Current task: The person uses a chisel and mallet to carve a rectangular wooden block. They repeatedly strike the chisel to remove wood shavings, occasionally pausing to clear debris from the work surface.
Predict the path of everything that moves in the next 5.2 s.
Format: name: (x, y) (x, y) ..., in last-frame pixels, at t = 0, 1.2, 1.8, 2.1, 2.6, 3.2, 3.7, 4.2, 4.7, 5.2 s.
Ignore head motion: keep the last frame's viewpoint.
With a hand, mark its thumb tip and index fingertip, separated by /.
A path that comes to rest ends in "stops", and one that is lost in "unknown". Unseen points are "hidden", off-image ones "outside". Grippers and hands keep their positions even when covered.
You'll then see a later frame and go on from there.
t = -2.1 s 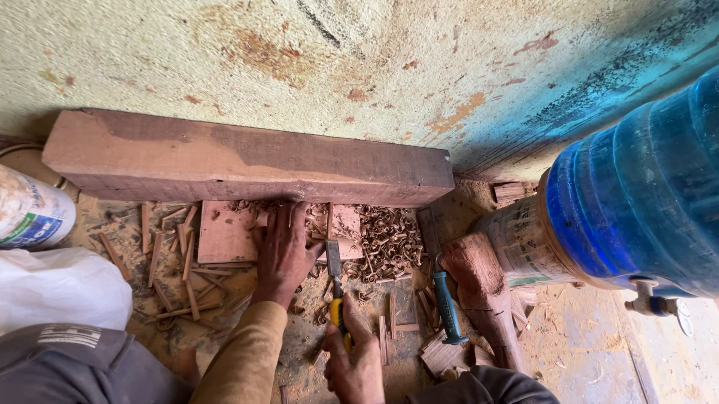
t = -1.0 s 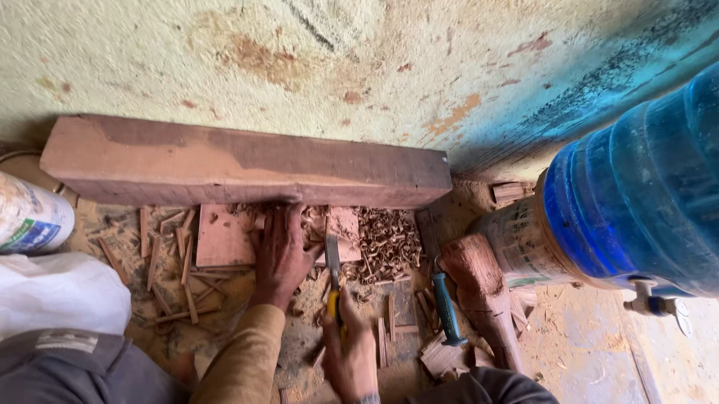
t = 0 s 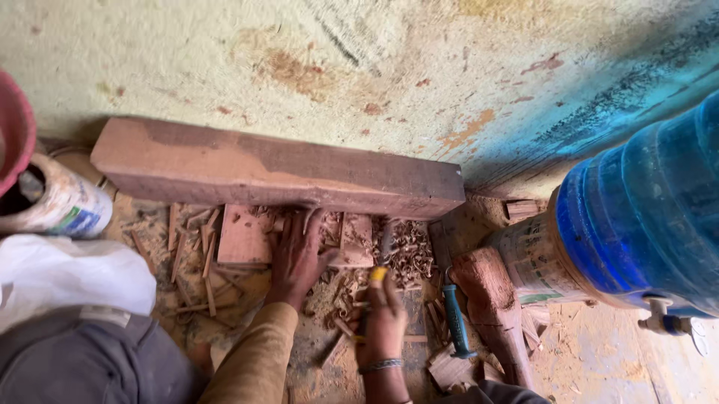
chisel with yellow and black handle: (380, 270) (351, 302) (340, 285) (342, 290) (339, 269) (372, 298) (351, 303) (346, 300) (342, 289) (341, 276)
left hand: (338, 253)/(319, 205) (334, 255)/(314, 207) (333, 254)/(310, 204) (335, 255)/(310, 205) (345, 252)/(308, 208) (337, 248)/(325, 238) (339, 254)/(314, 207) (334, 254)/(310, 202) stops
right hand: (379, 279)/(373, 271) (347, 331)/(365, 298) (342, 305)/(353, 280) (342, 313)/(351, 286) (341, 286)/(350, 263) (371, 317)/(381, 294) (349, 327)/(361, 299) (346, 320)/(357, 294) (344, 310)/(354, 283) (344, 294)/(351, 270)

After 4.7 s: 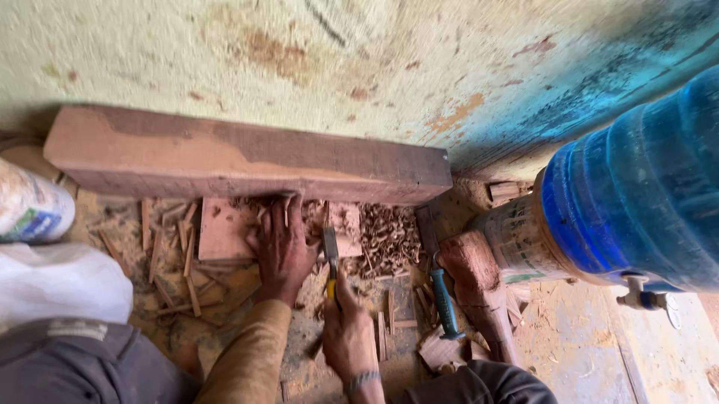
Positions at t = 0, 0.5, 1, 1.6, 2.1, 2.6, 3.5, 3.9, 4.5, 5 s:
chisel with yellow and black handle: (333, 281) (330, 267) (345, 274) (355, 289) (341, 293) (332, 268) (334, 254) (369, 286) (349, 294) (343, 284)
left hand: (329, 239)/(295, 193) (328, 243)/(293, 192) (330, 248)/(299, 195) (324, 239)/(306, 230) (320, 246)/(293, 197) (308, 243)/(290, 195) (335, 242)/(292, 199) (321, 236)/(308, 227) (331, 246)/(302, 208) (320, 245)/(298, 200)
right hand: (336, 301)/(344, 274) (334, 286)/(340, 261) (345, 293)/(351, 270) (354, 308)/(364, 284) (340, 314)/(352, 286) (335, 285)/(342, 260) (335, 267)/(342, 245) (372, 305)/(376, 280) (349, 315)/(357, 286) (346, 302)/(350, 275)

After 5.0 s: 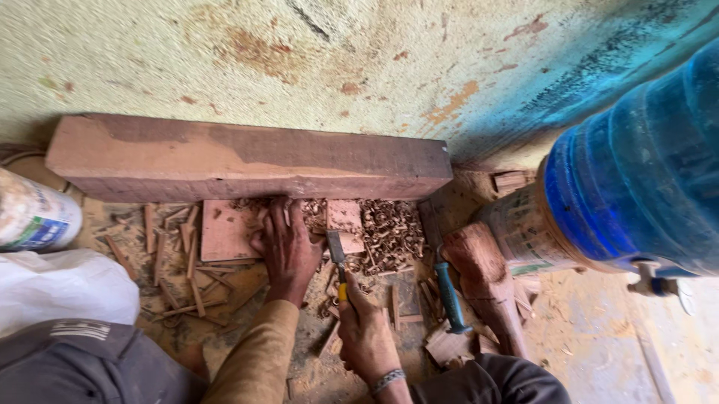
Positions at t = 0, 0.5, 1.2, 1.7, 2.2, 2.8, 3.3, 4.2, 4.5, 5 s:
chisel with yellow and black handle: (343, 283) (336, 285) (347, 281) (346, 281) (345, 281) (343, 283) (341, 269) (353, 258) (382, 298) (407, 286)
thin wooden strip: (327, 217) (330, 216) (331, 215) (332, 217) (329, 216) (331, 214) (331, 209) (324, 219) (311, 213) (324, 195)
left hand: (321, 244)/(296, 200) (317, 238)/(298, 198) (331, 241)/(297, 198) (324, 245)/(298, 197) (315, 238)/(296, 193) (317, 232)/(299, 190) (333, 241)/(295, 194) (331, 242)/(294, 195) (314, 225)/(314, 210) (309, 193)/(310, 174)
right hand: (345, 300)/(349, 273) (343, 303)/(343, 280) (352, 296)/(354, 269) (352, 296)/(354, 269) (351, 295)/(348, 268) (351, 299)/(350, 264) (344, 284)/(349, 251) (356, 271)/(360, 245) (381, 318)/(386, 286) (407, 307)/(416, 270)

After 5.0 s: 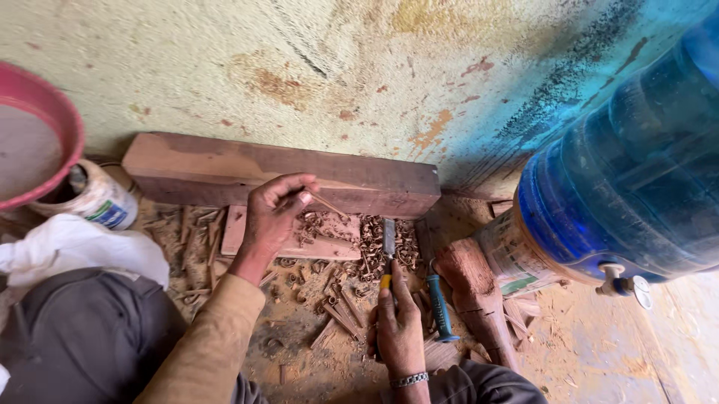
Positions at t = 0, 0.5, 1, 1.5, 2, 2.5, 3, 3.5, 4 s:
chisel with yellow and black handle: (386, 276) (380, 280) (384, 272) (461, 261) (463, 255) (452, 255) (438, 260) (427, 261) (426, 258)
thin wooden strip: (326, 203) (254, 198) (190, 261) stops
thin wooden strip: (352, 306) (352, 306) (352, 306) (352, 306) (356, 313) (371, 243) (368, 232) (357, 221) (305, 222)
left hand: (311, 194)/(312, 179) (241, 187)/(259, 153) (208, 188)/(201, 164) (287, 244)/(300, 221) (336, 300)/(353, 298) (364, 257)/(375, 223) (367, 238)/(378, 209) (354, 207)/(358, 203) (302, 217)/(304, 209)
right hand: (384, 290)/(397, 265) (376, 295)/(387, 267) (370, 299)/(381, 275) (439, 287)/(445, 268) (443, 274)/(444, 264) (434, 274)/(434, 277) (420, 281)/(424, 288) (410, 282)/(415, 290) (410, 280)/(414, 283)

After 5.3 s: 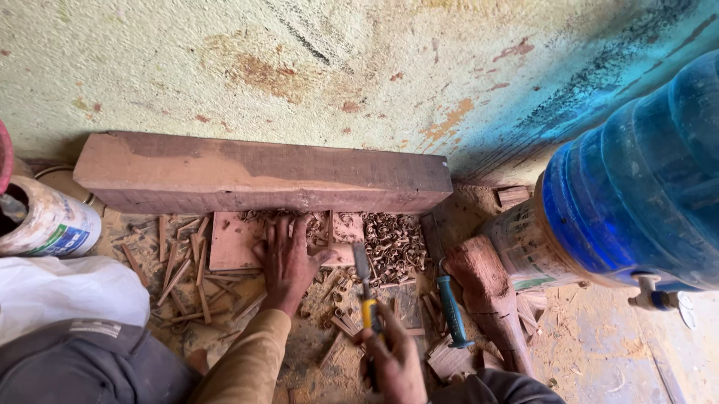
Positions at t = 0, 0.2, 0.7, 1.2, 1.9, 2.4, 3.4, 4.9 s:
chisel with yellow and black handle: (367, 300) (350, 308) (341, 308) (340, 309) (338, 306) (338, 286) (338, 301) (334, 263)
left hand: (331, 258)/(305, 216) (338, 257)/(300, 210) (332, 257)/(300, 208) (333, 256)/(302, 210) (334, 257)/(303, 208) (340, 262)/(303, 215) (326, 251)/(297, 201) (335, 255)/(293, 214)
right hand: (369, 331)/(379, 303) (346, 339)/(364, 305) (336, 341)/(356, 309) (332, 339)/(352, 306) (333, 324)/(348, 292) (334, 307)/(348, 286) (337, 326)/(349, 299) (333, 276)/(341, 249)

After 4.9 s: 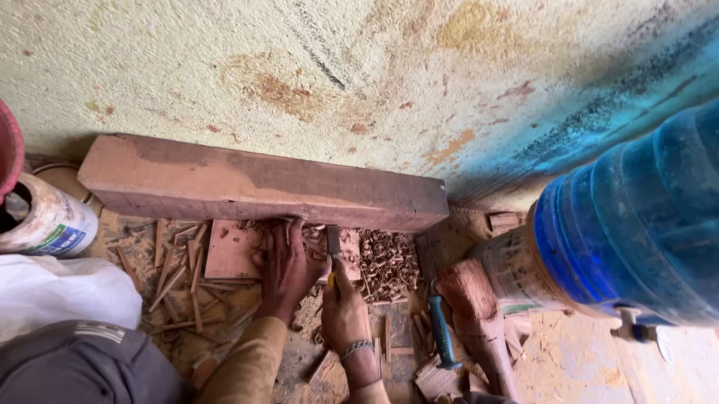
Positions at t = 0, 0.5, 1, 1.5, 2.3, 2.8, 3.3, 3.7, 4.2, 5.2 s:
chisel with yellow and black handle: (334, 273) (335, 294) (335, 282) (335, 270) (376, 298) (349, 308) (334, 315) (330, 293) (329, 296) (359, 318)
left hand: (334, 265)/(296, 221) (330, 259)/(299, 214) (339, 265)/(297, 214) (328, 255)/(303, 212) (323, 257)/(314, 249) (330, 269)/(305, 223) (321, 268)/(304, 217) (324, 262)/(302, 219) (316, 257)/(304, 210) (323, 256)/(310, 252)
right hand: (332, 286)/(341, 259) (339, 310)/(343, 285) (339, 296)/(344, 273) (337, 280)/(342, 261) (375, 309)/(380, 292) (345, 329)/(360, 293) (330, 337)/(342, 300) (327, 307)/(341, 277) (328, 304)/(342, 275) (348, 332)/(362, 304)

